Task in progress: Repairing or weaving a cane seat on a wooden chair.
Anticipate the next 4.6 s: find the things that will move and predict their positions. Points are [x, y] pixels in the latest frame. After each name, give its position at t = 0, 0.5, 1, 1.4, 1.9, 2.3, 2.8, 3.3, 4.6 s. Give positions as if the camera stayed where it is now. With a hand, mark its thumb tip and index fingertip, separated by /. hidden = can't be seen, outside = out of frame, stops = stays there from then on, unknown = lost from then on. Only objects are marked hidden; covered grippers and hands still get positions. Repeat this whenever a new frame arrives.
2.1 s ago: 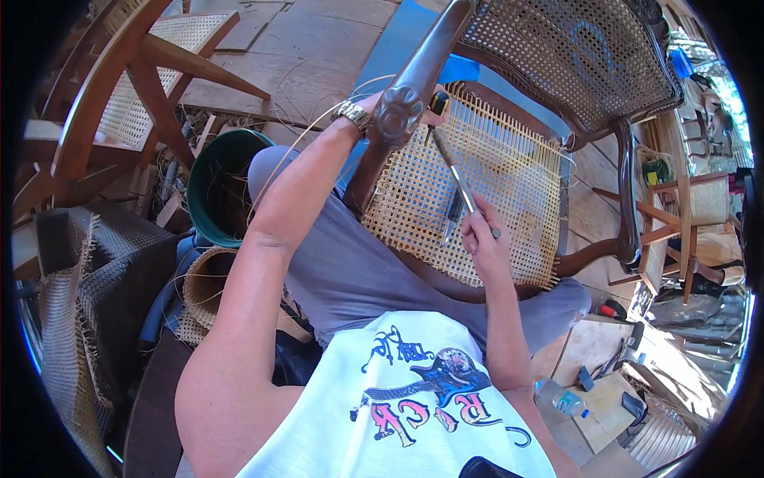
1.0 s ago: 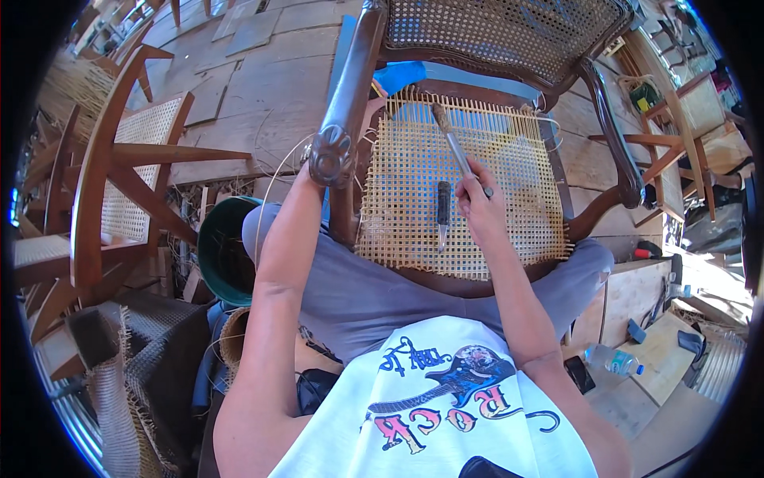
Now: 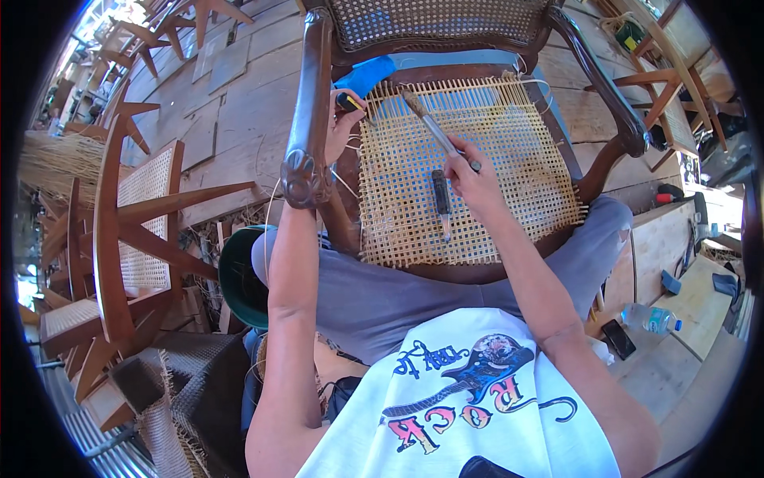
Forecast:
small hammer with metal shaft: [441, 135] [441, 140] [445, 139] [418, 156] [418, 159] [409, 202] [405, 182] [408, 167] [416, 142]
right hand: [450, 154]/[445, 141] [450, 158]/[445, 144] [454, 158]/[449, 145] [442, 172]/[436, 157] [437, 176]/[430, 164] [430, 219]/[420, 202] [423, 208]/[415, 189] [424, 198]/[415, 180] [431, 154]/[426, 142]

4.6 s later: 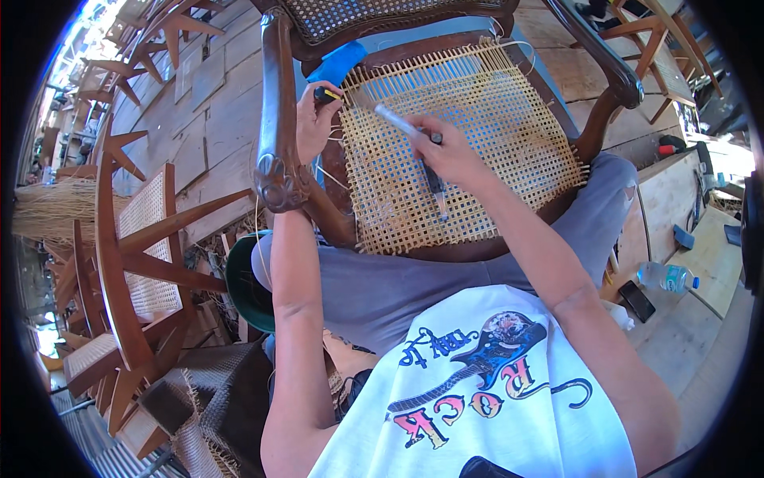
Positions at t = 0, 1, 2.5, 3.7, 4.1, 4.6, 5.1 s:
small hammer with metal shaft: [399, 122] [440, 116] [666, 111] [573, 21] hidden hidden hidden
black and yellow screwdriver: [328, 97] [345, 95] [258, 105] [234, 112] [229, 114] [241, 106] hidden
carved wooden armchair with cane seat: [427, 78] [427, 78] [431, 67] [393, 66] [389, 67] [393, 65] [387, 72]
left hand: [339, 101]/[337, 91] [351, 102]/[340, 92] [255, 91]/[275, 92] [241, 97]/[273, 95] [239, 84]/[276, 84] [242, 84]/[272, 82] [237, 82]/[263, 79]
right hand: [416, 132]/[410, 120] [458, 136]/[449, 121] [655, 106]/[651, 99] [576, 59]/[572, 38] [577, 22]/[565, 12] [571, 13]/[556, 17] [566, 17]/[552, 23]

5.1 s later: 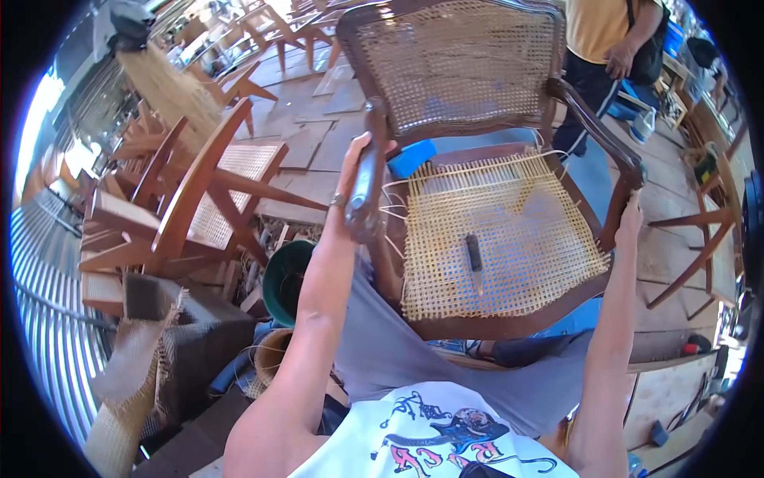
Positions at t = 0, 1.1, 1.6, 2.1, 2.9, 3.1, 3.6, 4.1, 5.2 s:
small hammer with metal shaft: hidden [652, 206] [699, 261] [495, 270] [476, 227] [478, 220] [475, 212] [472, 217] [488, 229]
black and yellow screwdriver: hidden [358, 145] [383, 155] [404, 164] [410, 176] [418, 180] [409, 172] [416, 174] [412, 186]
left hand: [367, 131]/[385, 139] [366, 135]/[395, 147] [398, 167]/[398, 160] [410, 170]/[407, 162] [420, 183]/[418, 178] [423, 188]/[421, 182] [418, 180]/[417, 178] [426, 185]/[420, 177] [420, 192]/[421, 187]
right hand: [639, 189]/[628, 193] [645, 204]/[638, 203] [678, 282]/[692, 276] [506, 294]/[506, 278] [485, 247]/[482, 240] [483, 237]/[481, 230] [483, 231]/[479, 223] [479, 234]/[476, 226] [499, 247]/[494, 238]

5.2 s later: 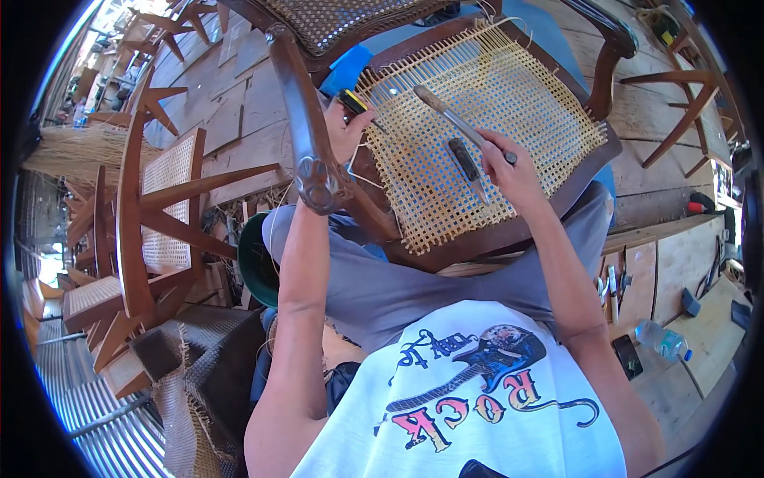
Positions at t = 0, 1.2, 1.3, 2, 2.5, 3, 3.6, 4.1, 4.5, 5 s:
small hammer with metal shaft: [464, 127] [446, 149] [463, 137] [457, 159] [473, 159] [485, 155] [502, 169] [508, 171] [484, 218] [475, 182]
black and yellow screwdriver: [356, 106] [374, 111] [366, 107] [381, 116] [383, 115] [384, 121] [404, 140] [392, 135] [404, 146] [392, 129]
left hand: [367, 110]/[366, 104] [382, 122]/[380, 113] [380, 119]/[377, 110] [392, 127]/[388, 121] [394, 128]/[391, 121] [397, 136]/[395, 128] [411, 155]/[411, 144] [405, 148]/[404, 136] [415, 162]/[415, 151] [401, 146]/[396, 125]
right hand: [484, 144]/[474, 135] [476, 156]/[467, 147] [490, 150]/[479, 144] [491, 164]/[482, 156] [500, 169]/[490, 161] [509, 174]/[497, 164] [527, 189]/[516, 177] [537, 193]/[526, 179] [520, 223]/[509, 209] [500, 205]/[494, 184]

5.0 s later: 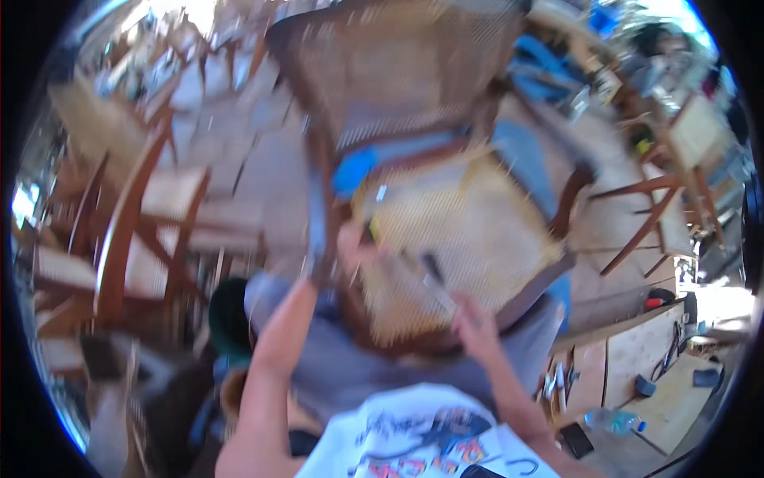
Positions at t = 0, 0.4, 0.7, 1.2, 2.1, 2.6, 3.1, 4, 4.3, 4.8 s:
small hammer with metal shaft: [436, 290] [477, 245] [475, 251] stops
black and yellow screwdriver: [371, 234] [347, 217] [333, 210] [314, 201] [296, 204] [287, 206] [229, 181] [331, 189] [333, 188] [335, 178]
left hand: [377, 250]/[375, 231] [359, 224]/[358, 213] [322, 200]/[324, 203] [336, 203]/[336, 197] [338, 209]/[336, 204] [298, 217]/[295, 214] [242, 176]/[244, 179] [338, 189]/[333, 182] [344, 190]/[337, 183] [348, 188]/[341, 178]
right hand: [455, 312]/[452, 293] [465, 288]/[483, 261] [463, 271]/[459, 244] outside outside [527, 419]/[530, 412] [520, 449]/[522, 444] [504, 338]/[509, 315] [438, 308]/[458, 294] [446, 303]/[456, 300]

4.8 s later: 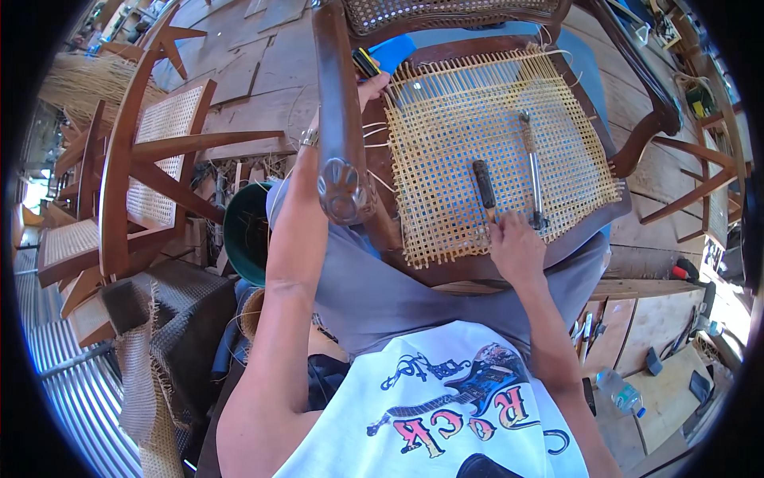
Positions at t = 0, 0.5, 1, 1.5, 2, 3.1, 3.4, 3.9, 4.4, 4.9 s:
small hammer with metal shaft: [534, 170] [534, 170] [540, 159] [444, 162] [420, 171] [470, 127] [483, 123] [449, 131] [453, 133] [497, 111]
black and yellow screwdriver: [369, 66] [365, 76] [361, 77] [373, 79] [363, 76] [373, 69] [392, 74] [388, 69] [388, 74] [394, 77]
left hand: [386, 77]/[376, 66] [380, 88]/[370, 84] [375, 88]/[364, 90] [387, 88]/[377, 79] [383, 87]/[376, 79] [391, 80]/[385, 71] [403, 86]/[398, 76] [400, 79]/[395, 71] [403, 85]/[397, 76] [403, 90]/[399, 80]
right hand: [494, 222]/[505, 221] [483, 176]/[510, 163] [537, 170]/[547, 177] [457, 199]/[450, 179] [441, 195]/[438, 172] [480, 160]/[484, 137] [478, 150]/[480, 130] [469, 149]/[464, 130] [482, 147]/[477, 131] [501, 135]/[504, 119]

